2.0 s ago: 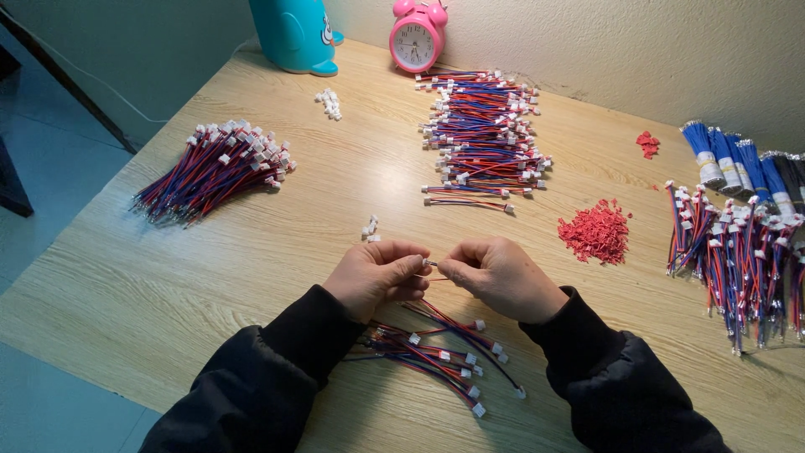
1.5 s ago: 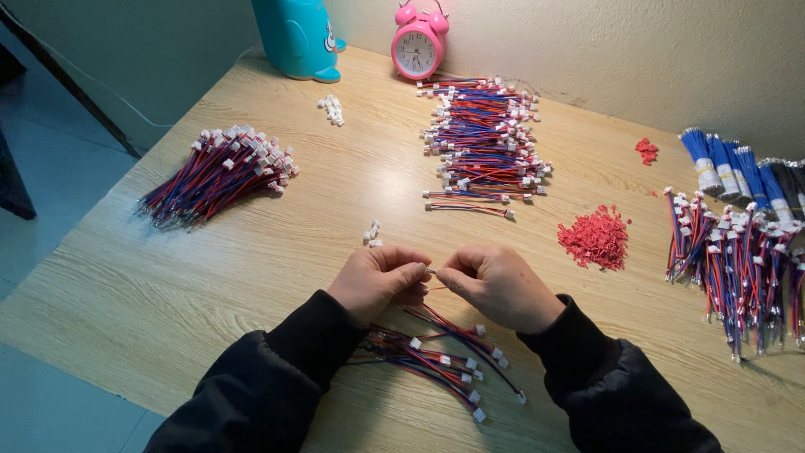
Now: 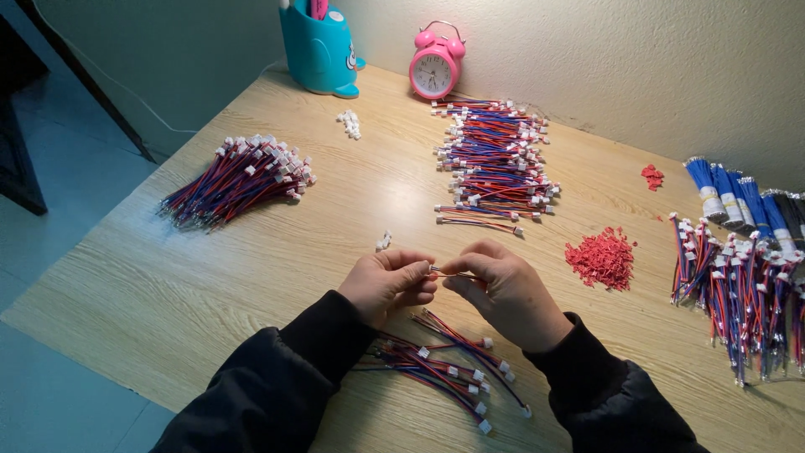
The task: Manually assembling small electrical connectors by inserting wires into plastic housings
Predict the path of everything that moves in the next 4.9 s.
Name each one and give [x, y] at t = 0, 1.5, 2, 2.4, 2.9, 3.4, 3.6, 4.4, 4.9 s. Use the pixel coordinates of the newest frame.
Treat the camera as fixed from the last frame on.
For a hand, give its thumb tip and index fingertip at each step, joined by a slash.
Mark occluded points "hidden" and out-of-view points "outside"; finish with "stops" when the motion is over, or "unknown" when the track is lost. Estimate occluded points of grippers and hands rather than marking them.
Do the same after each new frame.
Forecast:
red and blue wire harness with white plug: [455, 274] [448, 271] [447, 270] [451, 264] [478, 229] stops
red and blue wire harness with white plug: [468, 342] [468, 342] [468, 342] [468, 342] [468, 342] [479, 362] [479, 357] [473, 282] [476, 283]
small white connector housing: [431, 268] [430, 270] [430, 269] [437, 262] [436, 246] [435, 229] stops
left hand: [429, 266]/[432, 262] [429, 266]/[433, 264] [429, 265]/[433, 263] [436, 259]/[438, 257] [453, 259]/[462, 225] [469, 361]/[465, 352] [472, 376]/[471, 345] [437, 281]/[442, 283] [443, 282]/[447, 280]
right hand: [445, 278]/[443, 269] [450, 272]/[456, 275] [450, 267]/[454, 274] [454, 265]/[456, 266] [493, 357]/[494, 346] [493, 362]/[507, 367] [492, 364]/[495, 359] [513, 288]/[511, 281] [464, 280]/[464, 273]

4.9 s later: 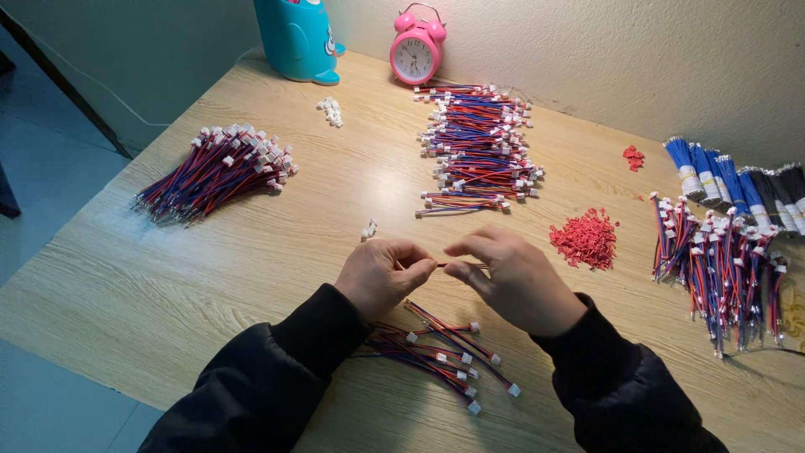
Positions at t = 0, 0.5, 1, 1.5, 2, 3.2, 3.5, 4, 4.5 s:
red and blue wire harness with white plug: [463, 266] [448, 257] [448, 253] [448, 252] [448, 249] [442, 254] [440, 252] [442, 254] [436, 262]
left hand: [430, 266]/[434, 264] [425, 254]/[426, 250] [422, 249]/[425, 252] [425, 250]/[423, 250] [421, 248]/[424, 248] [420, 247]/[422, 247] [419, 246]/[421, 249] [417, 249]/[424, 251] [419, 258]/[419, 262]
right hand: [451, 263]/[451, 256] [448, 263]/[446, 268] [446, 256]/[444, 261] [447, 255]/[443, 259] [447, 253]/[445, 255] [442, 253]/[436, 254] [442, 251]/[440, 254] [445, 257]/[442, 260] [435, 265]/[430, 265]

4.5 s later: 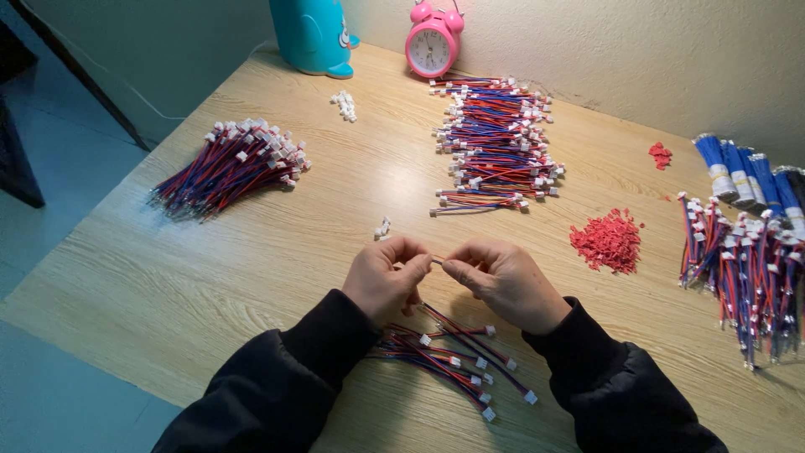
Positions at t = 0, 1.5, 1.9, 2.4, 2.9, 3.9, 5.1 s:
left hand: [429, 258]/[429, 262] [426, 268]/[424, 252] [420, 258]/[423, 248] [419, 262]/[419, 247] [424, 267]/[422, 249] stops

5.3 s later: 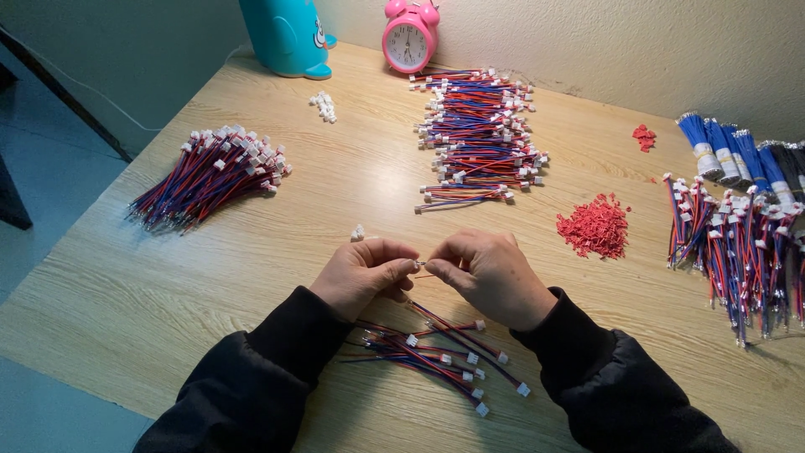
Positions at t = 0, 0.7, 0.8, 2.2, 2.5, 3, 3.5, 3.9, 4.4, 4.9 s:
right hand: [431, 262]/[431, 268] [428, 260]/[431, 266] [434, 256]/[433, 261] [428, 259]/[428, 264] [432, 260]/[430, 266] [433, 260]/[433, 268] [434, 266]/[433, 272] [432, 267]/[432, 272] [435, 272]/[438, 279] [434, 271]/[441, 281]

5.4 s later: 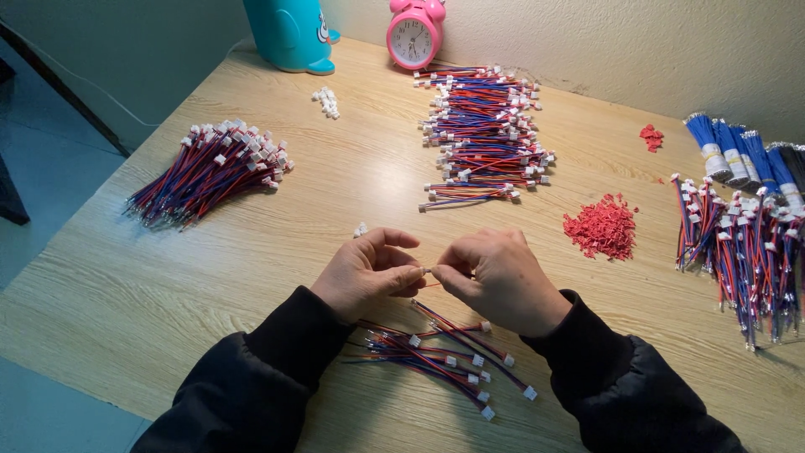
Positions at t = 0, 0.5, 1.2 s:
red and blue wire harness with white plug: [436, 277] [436, 277] [429, 252]
small white connector housing: [423, 271] [425, 270] [409, 253]
left hand: [420, 274]/[418, 246] [422, 272]/[420, 249] [409, 254]/[404, 238]
right hand: [439, 268]/[448, 280] [436, 268]/[446, 281] [424, 268]/[424, 265]

